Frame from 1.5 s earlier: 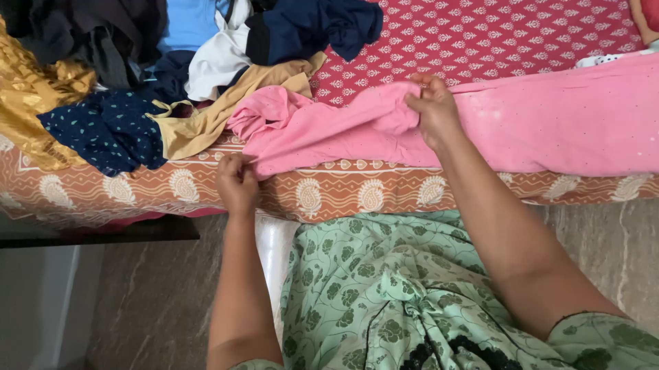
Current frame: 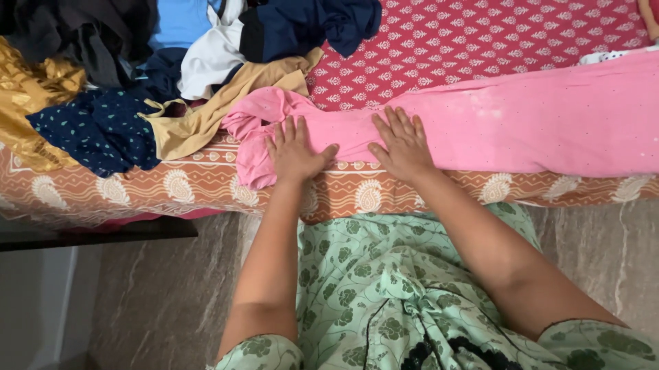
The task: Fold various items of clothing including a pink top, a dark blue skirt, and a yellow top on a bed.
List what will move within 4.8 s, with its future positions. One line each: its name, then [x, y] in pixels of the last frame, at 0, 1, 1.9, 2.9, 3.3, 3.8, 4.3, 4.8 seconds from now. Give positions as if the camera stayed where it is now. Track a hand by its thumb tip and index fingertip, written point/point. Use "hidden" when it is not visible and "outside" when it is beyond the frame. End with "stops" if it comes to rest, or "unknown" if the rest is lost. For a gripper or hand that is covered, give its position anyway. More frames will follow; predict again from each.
pink embroidered top: [479, 125] [488, 120] [483, 121] [502, 123] [535, 110] [522, 111] [516, 110] [511, 111]
left hand: [336, 151]/[296, 116] [240, 70]/[243, 63] [293, 131]/[298, 137] [279, 121]/[301, 131] [276, 127]/[279, 128] [264, 120]/[268, 116] [261, 136]/[244, 145] [343, 126]/[324, 105]
right hand: [371, 145]/[376, 115] [368, 143]/[375, 111] [378, 94]/[378, 88] [384, 23]/[381, 15] [447, 45]/[449, 35] [445, 65]/[442, 60] [439, 101]/[450, 85] [368, 137]/[374, 107]

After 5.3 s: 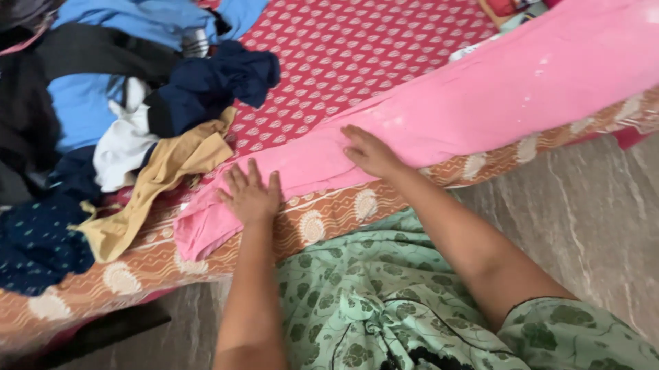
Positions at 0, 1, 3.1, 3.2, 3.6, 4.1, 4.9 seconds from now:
pink embroidered top: [438, 115] [435, 116] [407, 106] [374, 105] [232, 170] [258, 176] [275, 154]
left hand: [276, 174]/[249, 159] [247, 163]/[262, 160] [192, 137]/[202, 126] [141, 132]/[154, 118] outside [169, 114]/[162, 105] [213, 107]/[205, 102]
right hand: [345, 151]/[343, 130] [576, 102]/[569, 102] unknown

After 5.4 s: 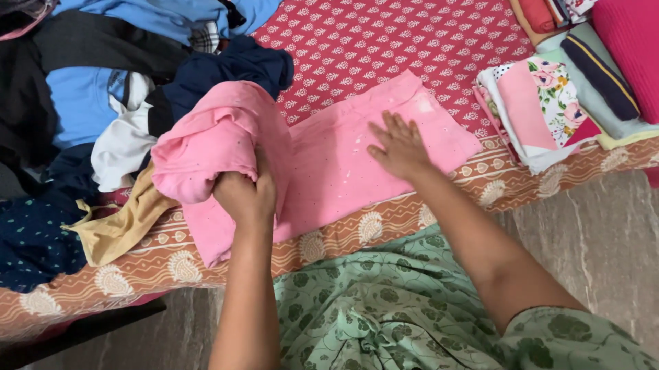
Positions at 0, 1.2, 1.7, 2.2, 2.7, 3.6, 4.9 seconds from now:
pink embroidered top: [299, 175] [270, 181] [270, 181] [253, 190] [258, 187] [326, 165] [330, 160]
left hand: [254, 150]/[244, 140] [159, 143]/[157, 137] [149, 146]/[148, 140] [89, 148]/[83, 141] [130, 141]/[125, 135] [293, 147]/[285, 140] [287, 182]/[260, 158]
right hand: [368, 145]/[372, 119] [371, 100]/[367, 90] [308, 139]/[308, 131] [271, 163]/[268, 154] [300, 145]/[297, 128] [387, 110]/[391, 103] [429, 125]/[427, 100]

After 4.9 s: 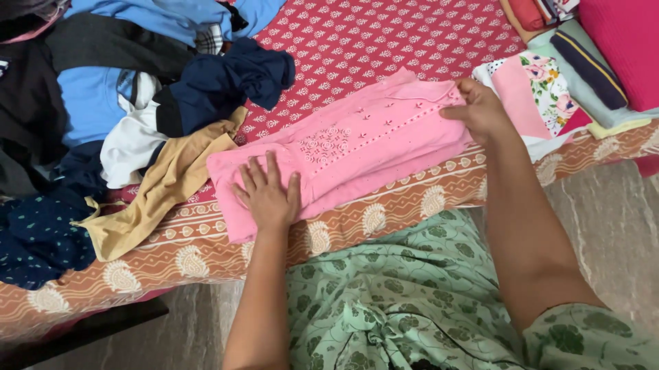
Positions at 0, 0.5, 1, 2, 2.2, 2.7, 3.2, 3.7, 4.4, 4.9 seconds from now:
left hand: [297, 174]/[269, 151] [298, 178]/[267, 157] [300, 178]/[266, 159] [297, 177]/[264, 160] [296, 177]/[263, 160] [297, 176]/[264, 160] [295, 174]/[261, 157] [318, 172]/[293, 147] [253, 183]/[213, 184] [243, 191]/[238, 186]
right hand: [439, 116]/[438, 91] [378, 135]/[377, 112] [381, 139]/[389, 111] [447, 134]/[438, 137] [454, 128]/[452, 132] [429, 118]/[430, 123] [418, 105]/[417, 98] [433, 107]/[428, 101] [443, 104]/[468, 110] [436, 121]/[455, 98]

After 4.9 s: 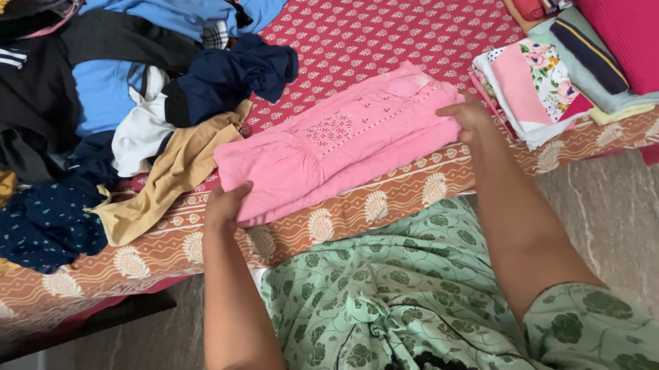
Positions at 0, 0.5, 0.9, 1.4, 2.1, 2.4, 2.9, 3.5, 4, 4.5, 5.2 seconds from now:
pink embroidered top: [340, 144] [347, 148] [381, 133] [388, 138] [357, 148] [368, 142] [380, 123] [373, 132] [392, 132] [396, 131] [410, 118]
left hand: [250, 182]/[244, 178] [243, 170]/[239, 162] [319, 129]/[295, 109] [303, 135]/[290, 117] [256, 187]/[251, 179] [281, 154]/[266, 133] [369, 148]/[355, 138] [349, 148]/[336, 121] [346, 157]/[324, 125] [332, 147]/[294, 140] [395, 109]/[375, 91]
right hand: [437, 113]/[455, 91] [393, 128]/[397, 113] [348, 116]/[329, 125] [361, 109]/[329, 122] [293, 178]/[290, 148] [299, 161]/[295, 139] [361, 117]/[348, 123] [364, 136]/[372, 110] [333, 133]/[338, 109] [339, 128]/[348, 104] [402, 100]/[380, 92]

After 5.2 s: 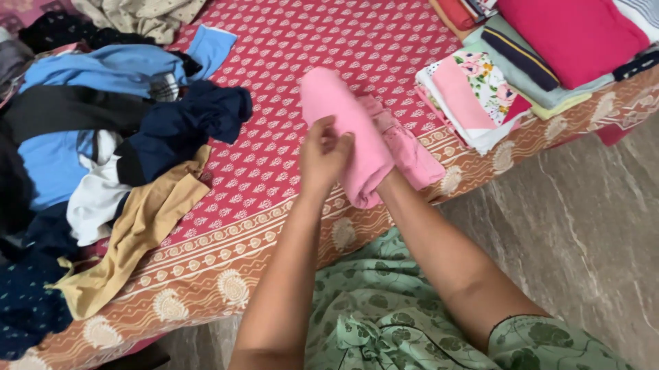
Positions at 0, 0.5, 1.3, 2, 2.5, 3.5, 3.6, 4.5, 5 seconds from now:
pink embroidered top: [366, 142] [368, 133] [362, 136] [370, 151] [351, 153] [365, 118] [376, 110] [552, 19] [550, 7]
left hand: [348, 137]/[326, 123] [402, 132]/[385, 102] [403, 160]/[373, 119] [352, 141]/[329, 143] [303, 141]/[340, 124] [310, 117]/[363, 80] [318, 110]/[369, 70] outside [463, 20]/[435, 24]
right hand: [355, 126]/[334, 121] [393, 127]/[366, 117] [378, 120]/[381, 100] [395, 123]/[410, 138] [392, 126]/[377, 143] [480, 138]/[418, 122] [488, 128]/[430, 117] [592, 33]/[589, 33] [604, 15]/[657, 22]

